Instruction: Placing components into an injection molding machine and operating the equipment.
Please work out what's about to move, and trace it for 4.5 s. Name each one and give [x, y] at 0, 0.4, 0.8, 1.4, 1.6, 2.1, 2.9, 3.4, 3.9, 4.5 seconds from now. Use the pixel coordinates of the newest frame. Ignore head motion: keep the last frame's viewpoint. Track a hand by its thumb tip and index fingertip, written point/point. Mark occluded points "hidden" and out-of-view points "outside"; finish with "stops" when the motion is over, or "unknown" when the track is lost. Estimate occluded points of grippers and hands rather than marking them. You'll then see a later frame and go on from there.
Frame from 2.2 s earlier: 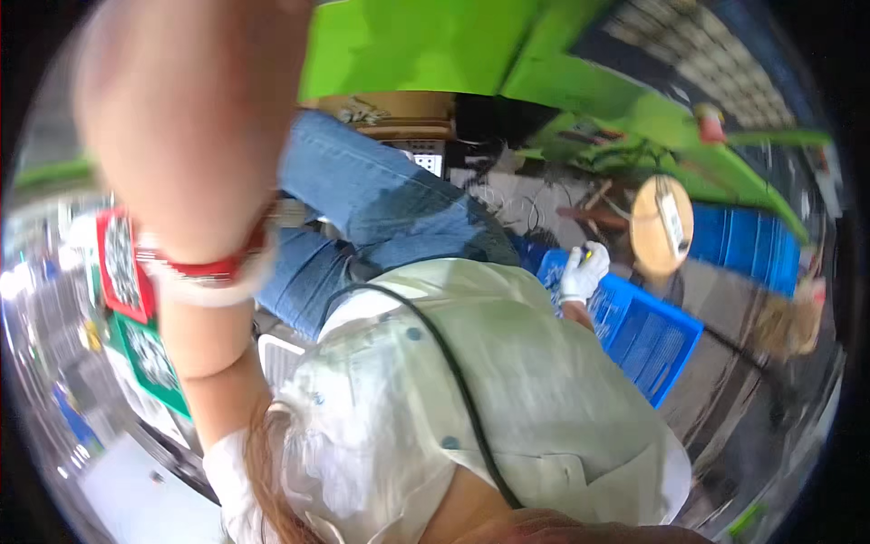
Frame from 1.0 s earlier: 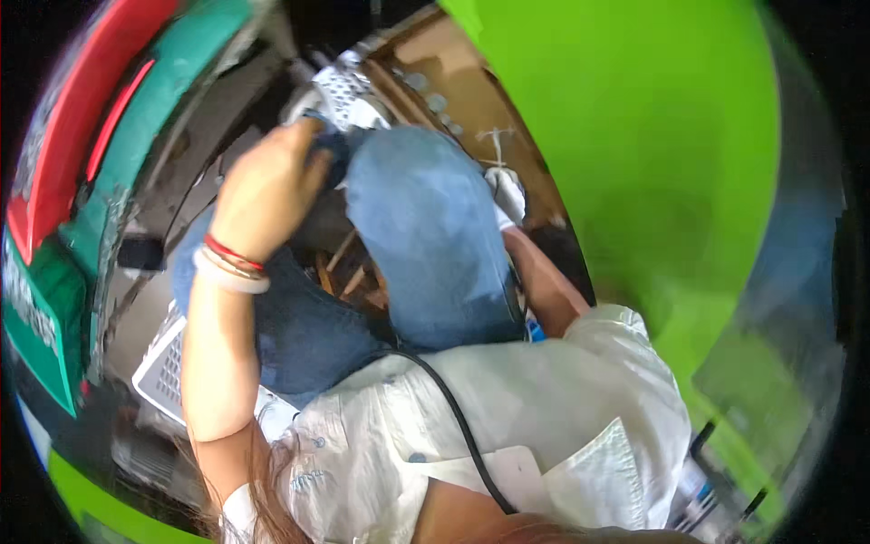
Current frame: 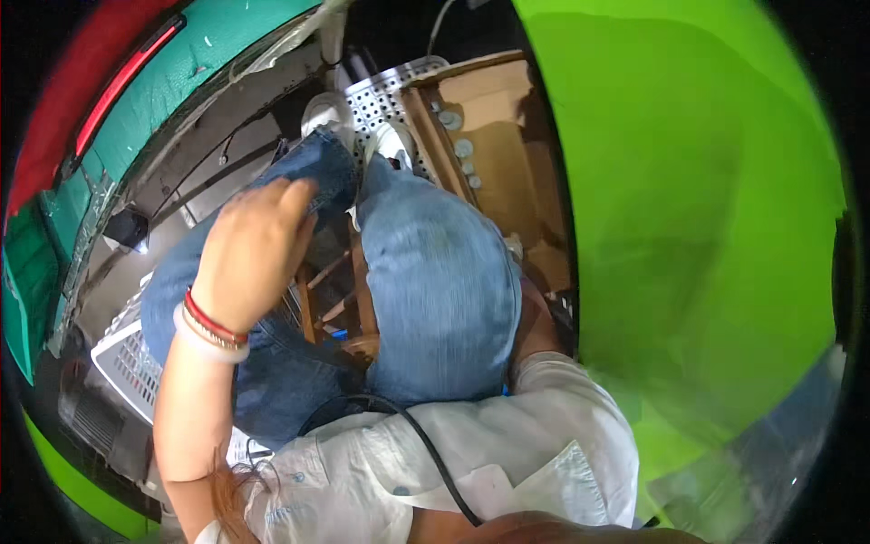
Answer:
handful of grey plastic discs: [461, 146] [461, 146] [466, 146] [466, 138] [457, 137] [451, 114] [446, 113] [321, 541] [191, 442] [229, 340]
left hand: [306, 221]/[308, 196] [327, 218]/[334, 183] [328, 219]/[333, 187] [329, 221]/[335, 187] [322, 223]/[328, 194] [323, 221]/[328, 191] [336, 211]/[339, 181] [208, 372]/[318, 373] [165, 402]/[166, 401] [214, 331]/[221, 323]
right hand: [502, 236]/[504, 238] [488, 198]/[488, 199] [466, 155]/[477, 166] [466, 145]/[468, 147] [456, 147]/[461, 150] [444, 118]/[456, 117] [446, 91]/[453, 87] [328, 417]/[290, 405] [204, 489]/[167, 461] [574, 321]/[548, 282]

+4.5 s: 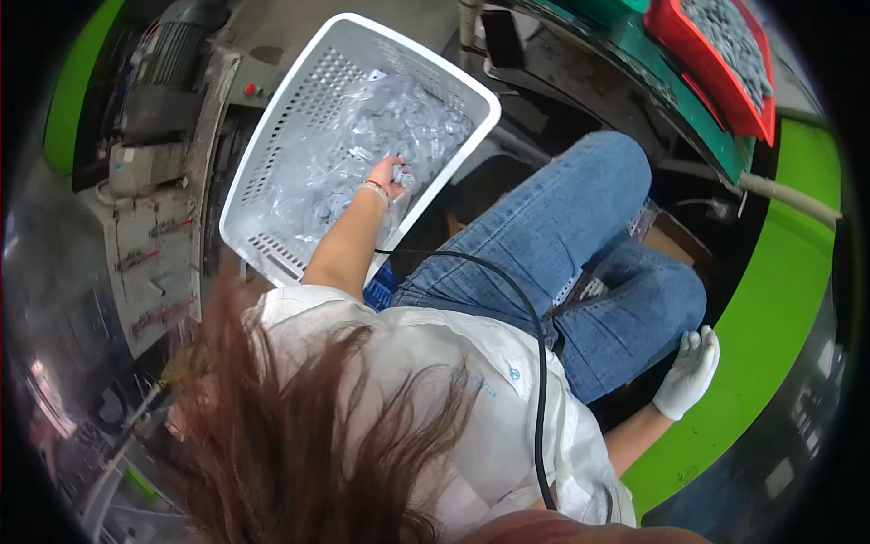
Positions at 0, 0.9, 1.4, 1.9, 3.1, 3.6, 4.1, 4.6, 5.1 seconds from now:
grey ridged plastic disc: hidden hidden hidden hidden [679, 328] [682, 335] [675, 336] [676, 337] [646, 307]
blue-grey ridged plastic disc: hidden hidden hidden hidden [706, 342] [700, 344] [694, 347] [697, 364] [691, 395]
left hand: [393, 157]/[399, 161] [453, 125]/[446, 123] [421, 116]/[408, 108] [359, 125]/[346, 113] [641, 365]/[696, 294] [643, 369]/[704, 304] [636, 371]/[697, 304] [646, 364]/[698, 301] [656, 231]/[684, 306]
right hand: [713, 348]/[711, 330] [619, 273]/[626, 277] [639, 251]/[638, 258] [636, 236]/[636, 235] [720, 364]/[712, 325] [717, 369]/[703, 326] [713, 371]/[699, 331] [715, 377]/[715, 333] [733, 390]/[724, 331]

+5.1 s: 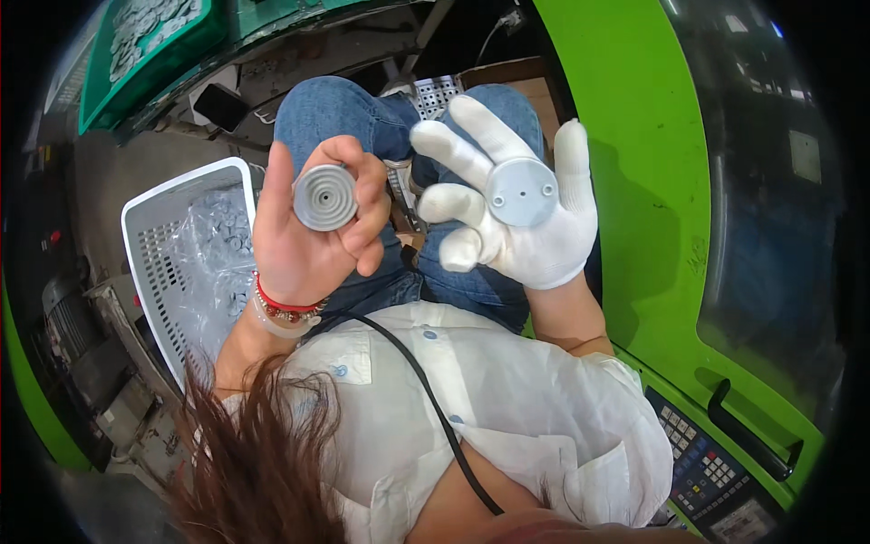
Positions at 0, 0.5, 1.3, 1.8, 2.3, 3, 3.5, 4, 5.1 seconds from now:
grey ridged plastic disc: [325, 197] [333, 213] [335, 214] [357, 236] [345, 212] [328, 247] [401, 234] [365, 214] hidden
blue-grey ridged plastic disc: [522, 192] [550, 194] hidden hidden hidden [494, 199] [469, 190] [455, 182] [448, 179]
left hand: [262, 147]/[348, 150] [253, 143]/[399, 115] [277, 149]/[404, 118] [329, 196]/[436, 156] [306, 165]/[398, 126] [370, 237]/[386, 222] [447, 224]/[434, 162] [419, 221]/[423, 161] [402, 234]/[402, 191]
right hand: [585, 124]/[457, 98] [605, 133]/[486, 92] [485, 202]/[477, 190] [389, 234]/[392, 221] [445, 163]/[395, 195] [560, 113]/[421, 100] [549, 140]/[441, 66] [511, 185]/[467, 78] [521, 117]/[413, 103]

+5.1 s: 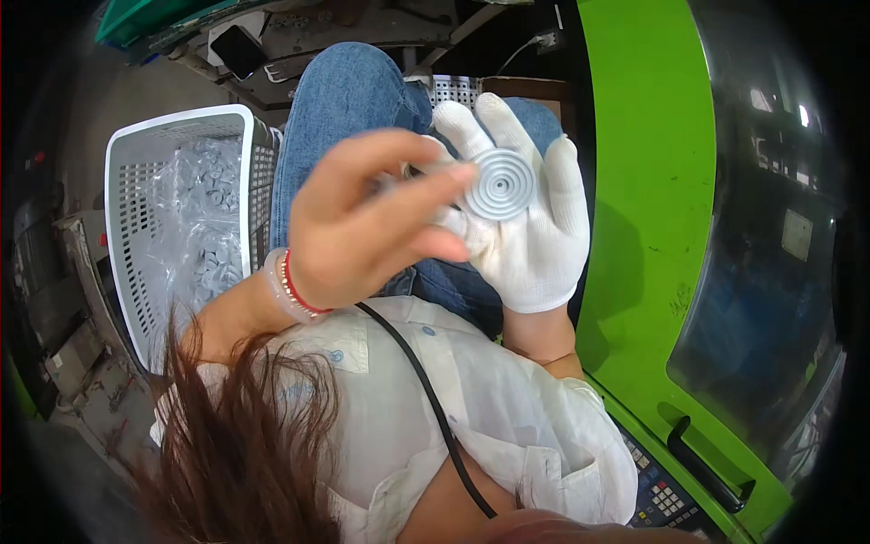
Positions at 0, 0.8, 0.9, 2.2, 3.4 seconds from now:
grey ridged plastic disc: hidden [367, 164] [369, 166] [373, 144] [370, 168]
blue-grey ridged plastic disc: [499, 184] [513, 181] [513, 182] [491, 167] [457, 168]
left hand: [448, 228]/[464, 184] [330, 97]/[427, 90] [328, 96]/[428, 91] [340, 116]/[387, 132] [324, 122]/[400, 124]
right hand: [582, 145]/[489, 99] [575, 144]/[496, 101] [576, 146]/[498, 103] [516, 143]/[487, 145] [530, 143]/[452, 132]

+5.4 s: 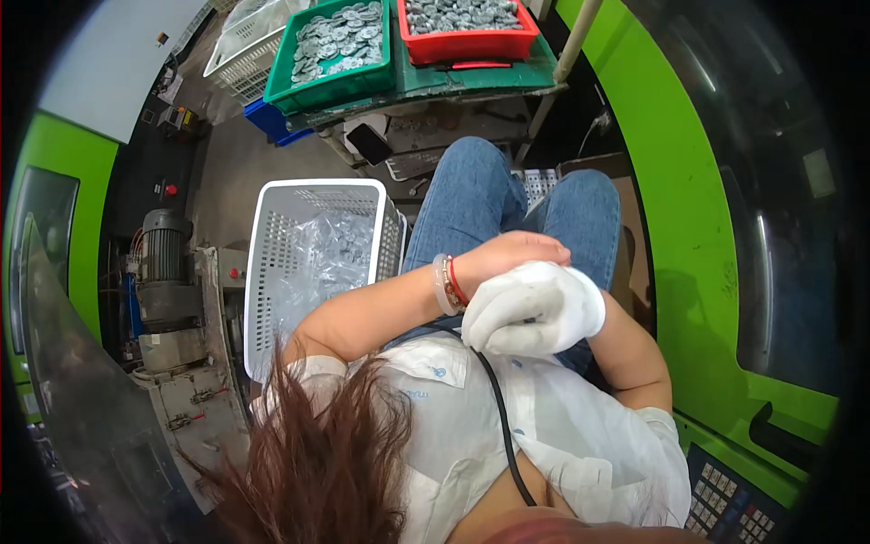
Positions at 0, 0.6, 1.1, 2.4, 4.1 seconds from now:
left hand: [558, 255]/[568, 275] [541, 256]/[551, 258] [540, 227]/[549, 238] [401, 138]/[394, 134] [412, 127]/[429, 131]
right hand: [503, 288]/[488, 284] [559, 313]/[550, 342] [541, 308]/[522, 317] [517, 202]/[506, 196] [520, 186]/[503, 167]

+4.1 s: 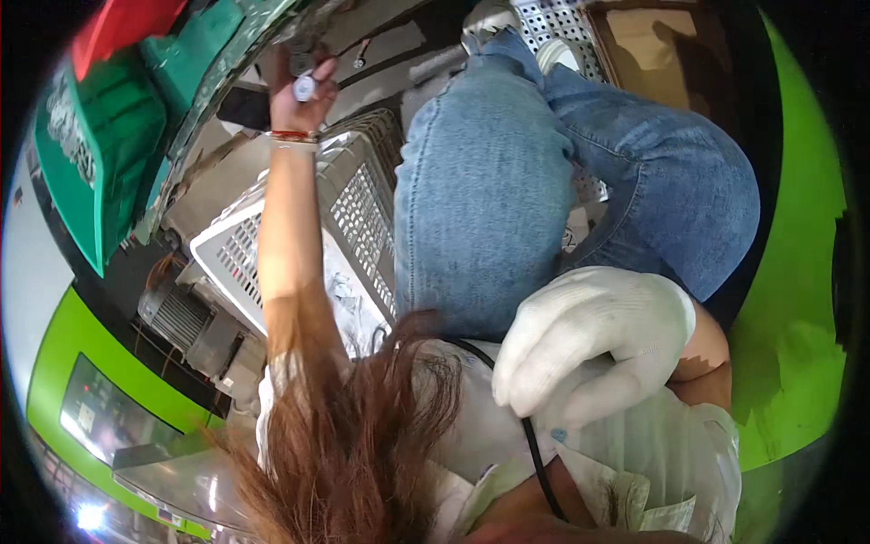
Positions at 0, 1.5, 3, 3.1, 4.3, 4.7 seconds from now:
bunch of small grey plastic wheels: [304, 87] [356, 249] [533, 445] [531, 427] hidden hidden
left hand: [279, 54]/[311, 38] [311, 247]/[382, 195] [539, 445]/[546, 458] [539, 428]/[551, 436] [317, 15]/[311, 10] [298, 36]/[277, 31]
right hand: [558, 420]/[517, 407] [549, 365]/[540, 348] [562, 476]/[542, 391] [564, 462]/[544, 370] [620, 249]/[575, 245] [632, 253]/[579, 243]

